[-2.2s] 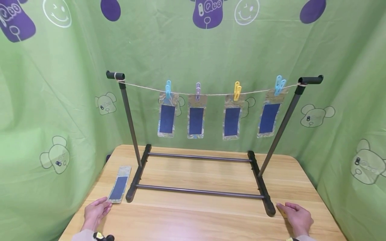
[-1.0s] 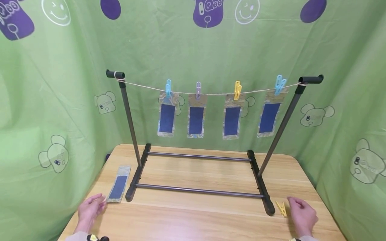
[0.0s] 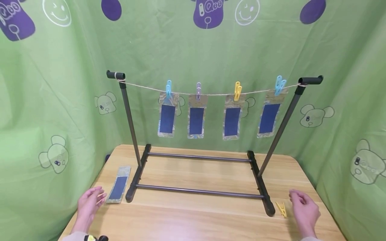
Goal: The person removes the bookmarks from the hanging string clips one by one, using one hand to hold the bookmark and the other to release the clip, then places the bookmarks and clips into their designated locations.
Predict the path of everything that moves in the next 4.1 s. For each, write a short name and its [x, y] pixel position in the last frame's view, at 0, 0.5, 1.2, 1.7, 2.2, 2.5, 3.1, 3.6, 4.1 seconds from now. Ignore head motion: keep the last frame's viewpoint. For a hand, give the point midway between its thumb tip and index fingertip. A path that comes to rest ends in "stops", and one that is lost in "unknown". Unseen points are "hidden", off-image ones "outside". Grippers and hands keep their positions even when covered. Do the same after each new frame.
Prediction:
left hand: [113, 186] [115, 183] [115, 178] [119, 174] [121, 172] [121, 171] [124, 168] [127, 165] [130, 161]
right hand: [299, 189] [296, 185] [293, 180] [291, 176] [289, 174] [287, 172] [281, 166] [277, 161] [271, 156]

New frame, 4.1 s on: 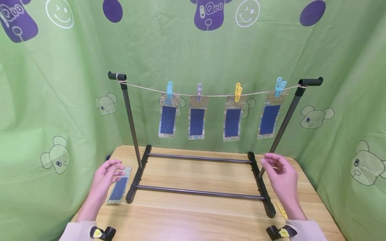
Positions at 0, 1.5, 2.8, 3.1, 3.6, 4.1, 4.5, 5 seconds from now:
left hand: [131, 162] [143, 157] [153, 155] [154, 154] [156, 152] [158, 151] [159, 150] [160, 147]
right hand: [271, 157] [254, 146] [238, 138] [235, 137] [228, 133] [222, 129] [218, 124] [212, 116]

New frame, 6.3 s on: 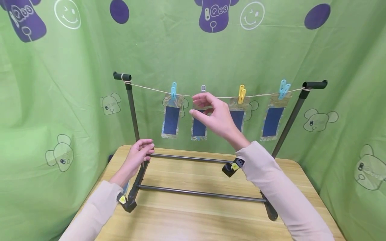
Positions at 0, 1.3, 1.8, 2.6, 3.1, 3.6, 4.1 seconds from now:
left hand: [163, 143] [166, 137] [167, 137] [170, 136] [172, 135] [174, 138] [175, 140]
right hand: [201, 106] [189, 92] [186, 86] [184, 86] stops

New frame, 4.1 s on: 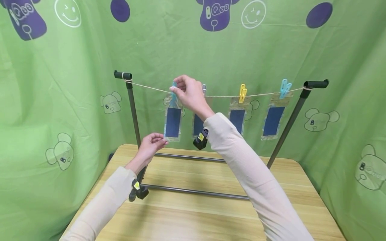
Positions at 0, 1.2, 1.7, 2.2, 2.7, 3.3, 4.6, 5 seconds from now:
light blue clothespin: [174, 91] [173, 87] [174, 87] [177, 89] [181, 91] [182, 95] [195, 114] [199, 118]
left hand: [175, 139] [174, 138] [173, 140] [171, 140] [172, 141] [171, 142] [170, 145] [170, 146]
right hand: [182, 86] [182, 83] [183, 82] [186, 86] [191, 87] [192, 89] [203, 108] [207, 111]

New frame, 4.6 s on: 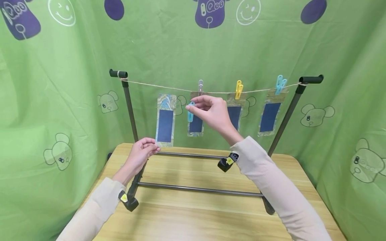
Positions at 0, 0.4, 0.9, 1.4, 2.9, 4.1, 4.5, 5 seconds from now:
blue bookmark with patterned border: [165, 121] [165, 122] [164, 124] [162, 128] [153, 134] [145, 142] [144, 144] [141, 146]
light blue clothespin: [191, 112] [195, 116] [203, 120] [209, 124] [225, 137] [245, 151] [252, 155] [259, 160]
left hand: [167, 144] [167, 144] [166, 148] [164, 152] [154, 157] [146, 165] [144, 167] [141, 168]
right hand: [199, 105] [204, 108] [212, 113] [218, 117] [234, 131] [254, 144] [261, 149] [268, 155]

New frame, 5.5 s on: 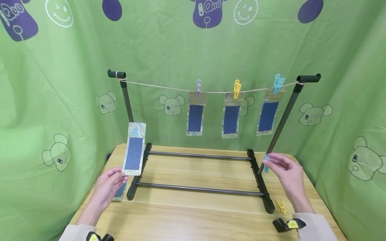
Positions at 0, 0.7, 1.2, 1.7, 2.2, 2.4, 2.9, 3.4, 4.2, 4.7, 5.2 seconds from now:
blue bookmark with patterned border: [134, 149] [128, 152] [125, 154] [122, 157] [119, 159] [118, 161] [120, 164] [120, 167] [120, 171] [120, 175] [121, 178]
light blue clothespin: [267, 163] [277, 173] [285, 178] [287, 182] [289, 186] [290, 187] [292, 192] [293, 195] [293, 200] [293, 203] [293, 205]
left hand: [136, 171] [130, 175] [128, 176] [124, 178] [121, 180] [121, 181] [121, 183] [120, 186] [120, 189] [119, 191] [119, 194]
right hand: [274, 158] [285, 166] [291, 171] [295, 175] [295, 179] [295, 180] [297, 184] [297, 188] [297, 192] [297, 195] [298, 197]

